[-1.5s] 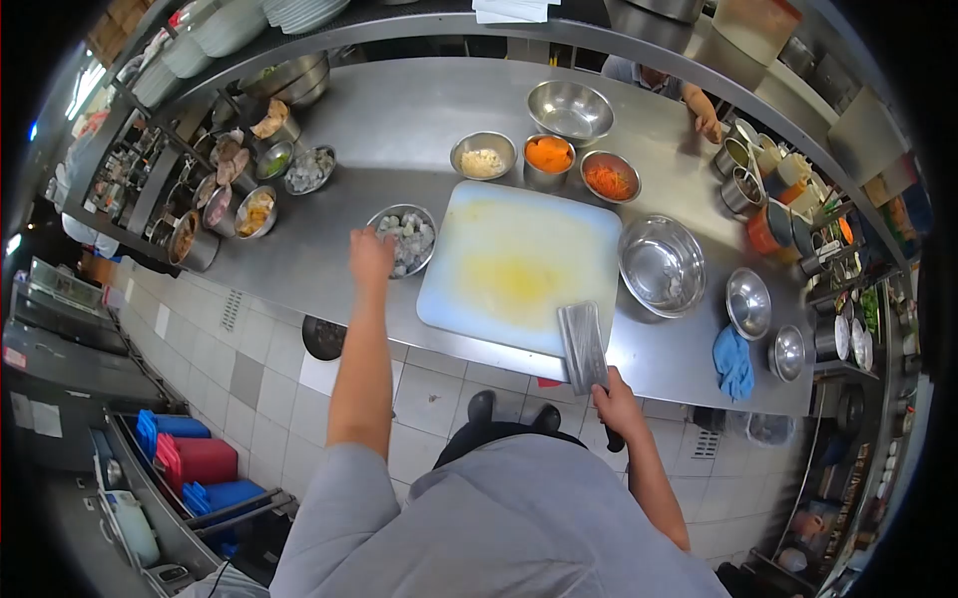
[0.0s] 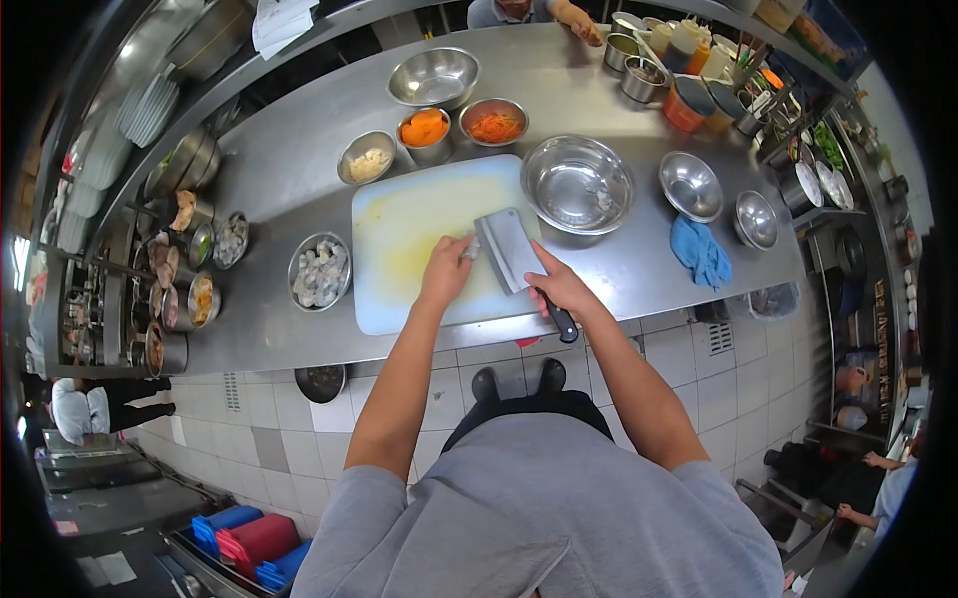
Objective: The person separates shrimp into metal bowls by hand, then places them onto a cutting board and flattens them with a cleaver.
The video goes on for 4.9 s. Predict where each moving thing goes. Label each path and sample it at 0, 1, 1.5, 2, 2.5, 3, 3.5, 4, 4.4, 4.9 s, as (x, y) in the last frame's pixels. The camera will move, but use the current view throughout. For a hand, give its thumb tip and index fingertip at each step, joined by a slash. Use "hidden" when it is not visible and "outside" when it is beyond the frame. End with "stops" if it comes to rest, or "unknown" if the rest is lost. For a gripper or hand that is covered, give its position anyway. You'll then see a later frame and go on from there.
steel cleaver with black handle: (515, 260) (517, 280) (518, 290) (514, 323) (530, 298) (533, 300) (532, 295) (529, 291) (530, 291) (570, 304)
raw peeled shrimp: (472, 247) (473, 248) (476, 253) (476, 254) (476, 254) (477, 253) (476, 252) (471, 250) (449, 280) (459, 260)
left hand: (467, 258)/(469, 237) (466, 256)/(469, 238) (473, 257)/(469, 237) (468, 255)/(465, 234) (469, 256)/(466, 235) (471, 256)/(466, 235) (472, 257)/(466, 235) (477, 263)/(463, 258) (442, 283)/(443, 280) (460, 270)/(451, 260)
right hand: (527, 279)/(533, 243) (531, 303)/(536, 262) (532, 314)/(539, 272) (534, 349)/(533, 304) (544, 327)/(551, 282) (548, 330)/(553, 285) (546, 329)/(553, 282) (543, 324)/(552, 278) (547, 322)/(554, 276) (582, 335)/(584, 305)

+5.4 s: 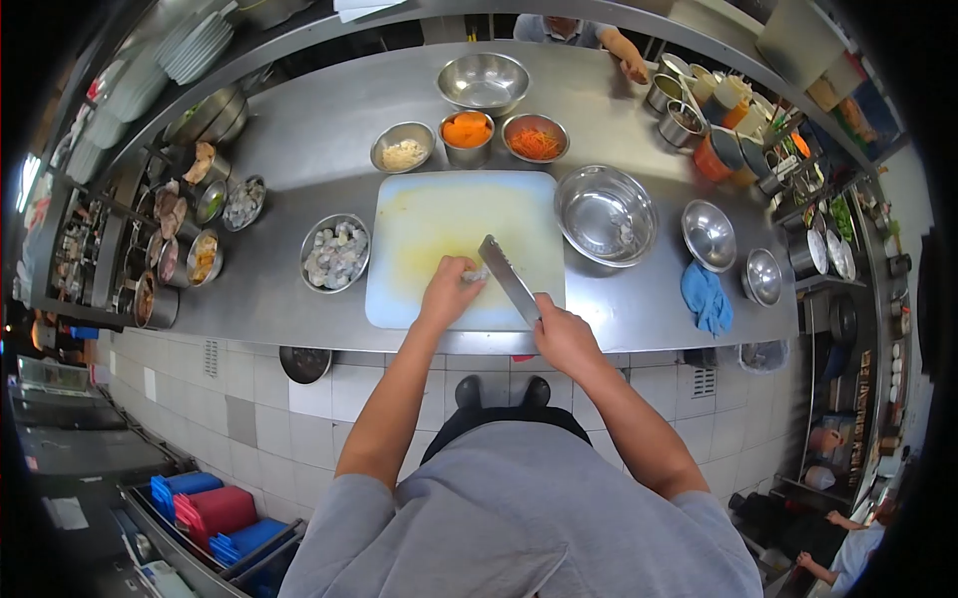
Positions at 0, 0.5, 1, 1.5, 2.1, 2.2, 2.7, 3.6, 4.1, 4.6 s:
steel cleaver with black handle: (513, 286) (495, 284) (548, 295) (581, 325) (570, 323) (572, 324) (568, 322) (574, 336) (554, 330) (553, 327)
raw peeled shrimp: (473, 275) (476, 277) (474, 259) (468, 252) (471, 252) (461, 268) (466, 272) (553, 191) (613, 203) (613, 203)
left hand: (479, 280)/(471, 264) (477, 283)/(470, 270) (468, 262)/(459, 259) (465, 246)/(468, 233) (470, 245)/(477, 237) (460, 259)/(466, 254) (460, 262)/(453, 273) (558, 203)/(553, 184) (341, 249)/(335, 238) (366, 246)/(360, 236)
right hand: (542, 325)/(542, 305) (529, 315)/(528, 307) (557, 328)/(569, 322) (586, 361)/(595, 354) (580, 359)/(589, 352) (581, 360)/(591, 354) (579, 356)/(588, 351) (582, 373)/(589, 367) (565, 362)/(570, 355) (563, 362)/(571, 357)

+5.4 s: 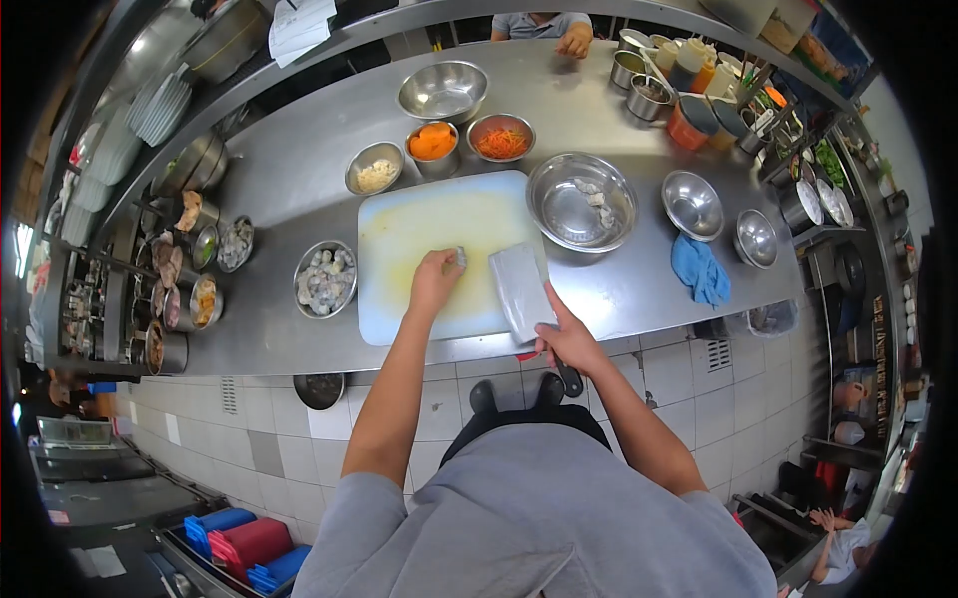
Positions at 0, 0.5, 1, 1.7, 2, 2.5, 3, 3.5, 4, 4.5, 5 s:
steel cleaver with black handle: (524, 302) (498, 278) (502, 298) (503, 331) (511, 316) (512, 319) (513, 312) (510, 310) (509, 296) (545, 294) (550, 309)
raw peeled shrimp: (460, 259) (460, 264) (464, 266) (463, 271) (462, 270) (462, 271) (462, 271) (463, 272) (459, 267) (455, 269) (453, 277)
left hand: (458, 268)/(454, 255) (456, 267)/(459, 253) (458, 270)/(459, 254) (456, 276)/(456, 256) (456, 277)/(456, 257) (456, 276)/(456, 257) (456, 276)/(456, 258) (456, 277)/(456, 258) (469, 275)/(454, 266) (456, 278)/(451, 271) (451, 287)/(446, 274)
right hand: (540, 331)/(549, 286) (509, 299)/(518, 261) (515, 323)/(522, 280) (523, 357)/(522, 310) (527, 346)/(531, 298) (527, 350)/(530, 304) (528, 341)/(531, 293) (525, 339)/(530, 291) (531, 324)/(530, 276) (558, 325)/(567, 276) (564, 341)/(568, 317)

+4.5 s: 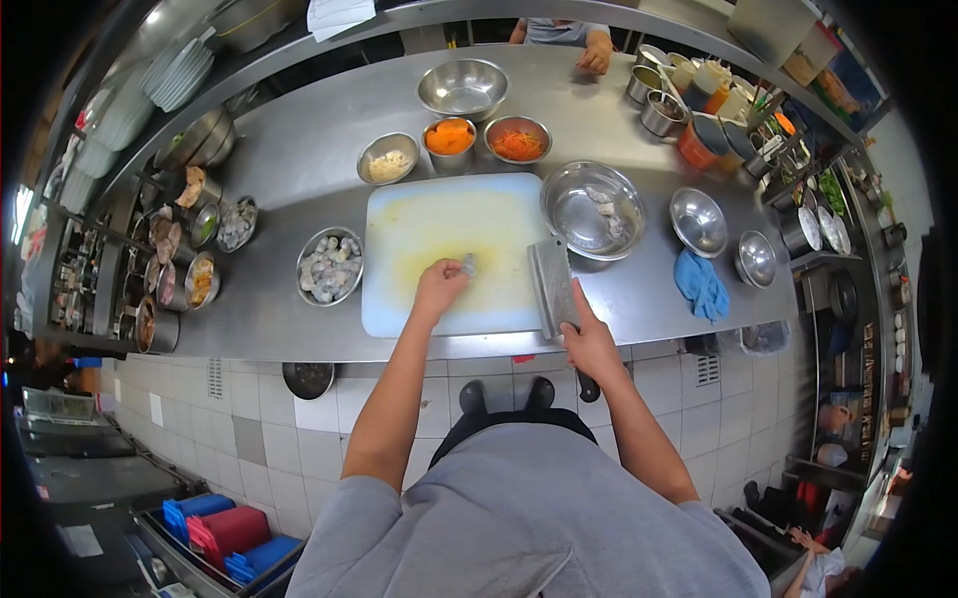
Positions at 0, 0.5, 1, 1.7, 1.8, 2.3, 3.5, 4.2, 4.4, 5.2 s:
steel cleaver with black handle: (555, 298) (559, 312) (489, 298) (489, 274) (518, 283) (575, 323) (508, 320) (534, 313) (523, 304) (513, 286)
raw peeled shrimp: (467, 266) (466, 274) (454, 286) (466, 271) (466, 271) (481, 251) hidden hidden hidden hidden
left hand: (466, 274)/(461, 267) (461, 284)/(456, 271) (463, 291)/(458, 282) (443, 286)/(439, 283) (444, 276)/(440, 277) (486, 268)/(481, 256) (351, 278)/(338, 273) (468, 273)/(466, 253) (468, 275)/(469, 258) (468, 275)/(470, 259)
right hand: (566, 328)/(578, 281) (571, 345)/(575, 322) (518, 338)/(516, 314) (510, 309)/(516, 290) (532, 319)/(539, 299) (581, 357)/(587, 341) (529, 352)/(532, 333) (545, 343)/(545, 323) (533, 329)/(545, 291) (527, 306)/(532, 271)

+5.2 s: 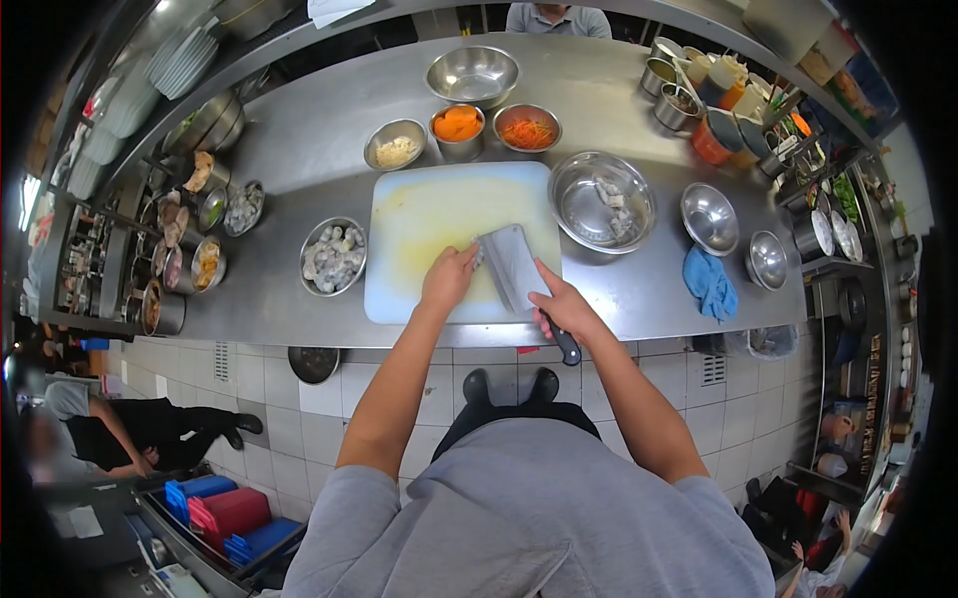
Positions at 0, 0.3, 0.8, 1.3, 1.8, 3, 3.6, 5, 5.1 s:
steel cleaver with black handle: (516, 277) (518, 296) (526, 315) (528, 308) (531, 296) (536, 286) (576, 309) (510, 271) (540, 289)
left hand: (472, 263)/(475, 247) (477, 263)/(474, 248) (476, 264)/(473, 246) (476, 264)/(473, 247) (477, 263)/(474, 246) (471, 277)/(467, 274) (476, 281)/(466, 265) (455, 283)/(450, 277) (455, 273)/(448, 268)
right hand: (530, 297)/(537, 262) (529, 319)/(539, 281) (542, 345)/(546, 302) (543, 335)/(548, 293) (546, 325)/(553, 281) (548, 313)/(558, 271) (584, 332)/(588, 322) (527, 310)/(532, 291) (552, 325)/(557, 307)

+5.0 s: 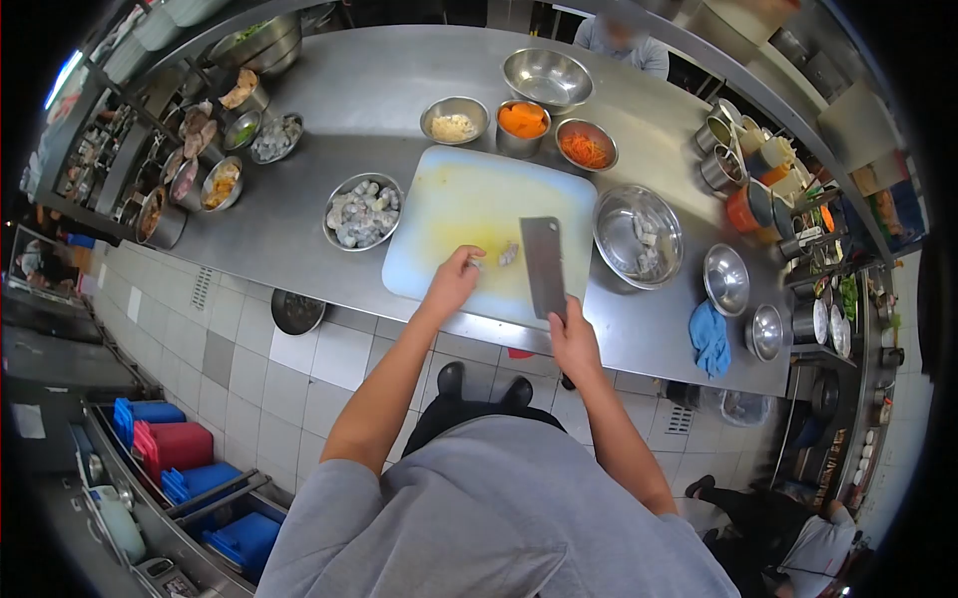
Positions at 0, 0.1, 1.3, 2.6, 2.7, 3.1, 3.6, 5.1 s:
steel cleaver with black handle: (545, 277) (568, 302) (583, 338) (548, 291) (545, 278) (540, 278) (535, 334) (553, 298)
left hand: (486, 273)/(481, 266) (486, 264)/(480, 256) (354, 197)/(347, 183) (503, 253)/(506, 238) (502, 252)/(504, 240) (503, 253)/(505, 241) (502, 252)/(502, 240) (508, 258)/(500, 241)
right hand: (552, 319)/(560, 302) (571, 339)/(579, 324) (588, 372)/(598, 362) (555, 318)/(572, 281) (552, 302)/(569, 269) (548, 303)/(562, 270) (549, 361)/(556, 318) (559, 331)/(578, 289)

